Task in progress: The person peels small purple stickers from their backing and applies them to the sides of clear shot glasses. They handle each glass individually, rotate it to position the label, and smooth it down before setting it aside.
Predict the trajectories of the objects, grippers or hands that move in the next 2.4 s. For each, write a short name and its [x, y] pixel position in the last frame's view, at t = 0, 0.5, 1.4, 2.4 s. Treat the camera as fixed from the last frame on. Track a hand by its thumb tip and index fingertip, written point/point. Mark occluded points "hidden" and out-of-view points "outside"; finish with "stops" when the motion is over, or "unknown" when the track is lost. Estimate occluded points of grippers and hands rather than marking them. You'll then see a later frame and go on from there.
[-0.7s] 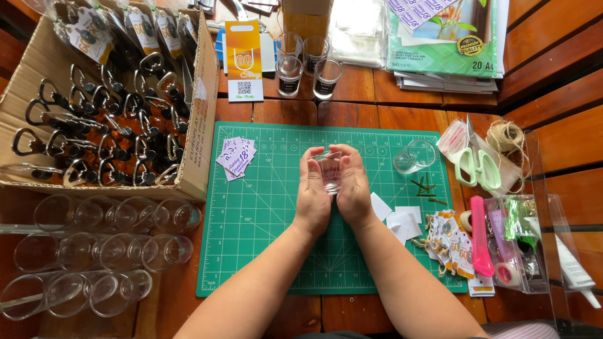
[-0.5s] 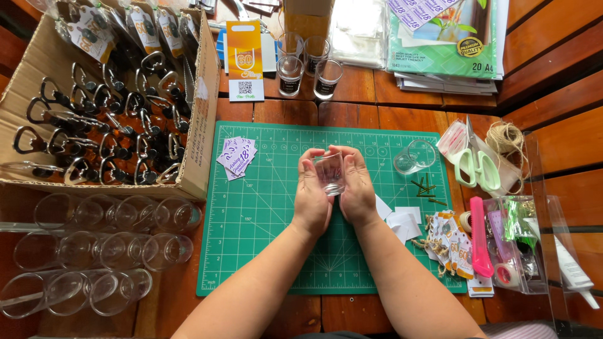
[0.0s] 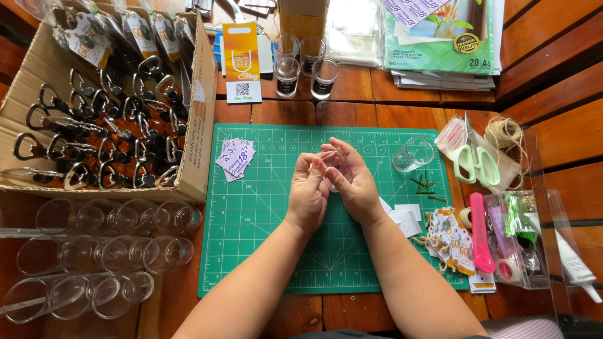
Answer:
clear shot glass with purple label: [333, 169] [336, 171] [322, 158] [319, 158]
left hand: [314, 156]/[321, 162] [317, 156]/[323, 167] [312, 151]/[311, 168] [314, 155]/[307, 172]
right hand: [327, 171]/[334, 139] [338, 177]/[334, 137] [323, 177]/[338, 149] [321, 175]/[328, 165]

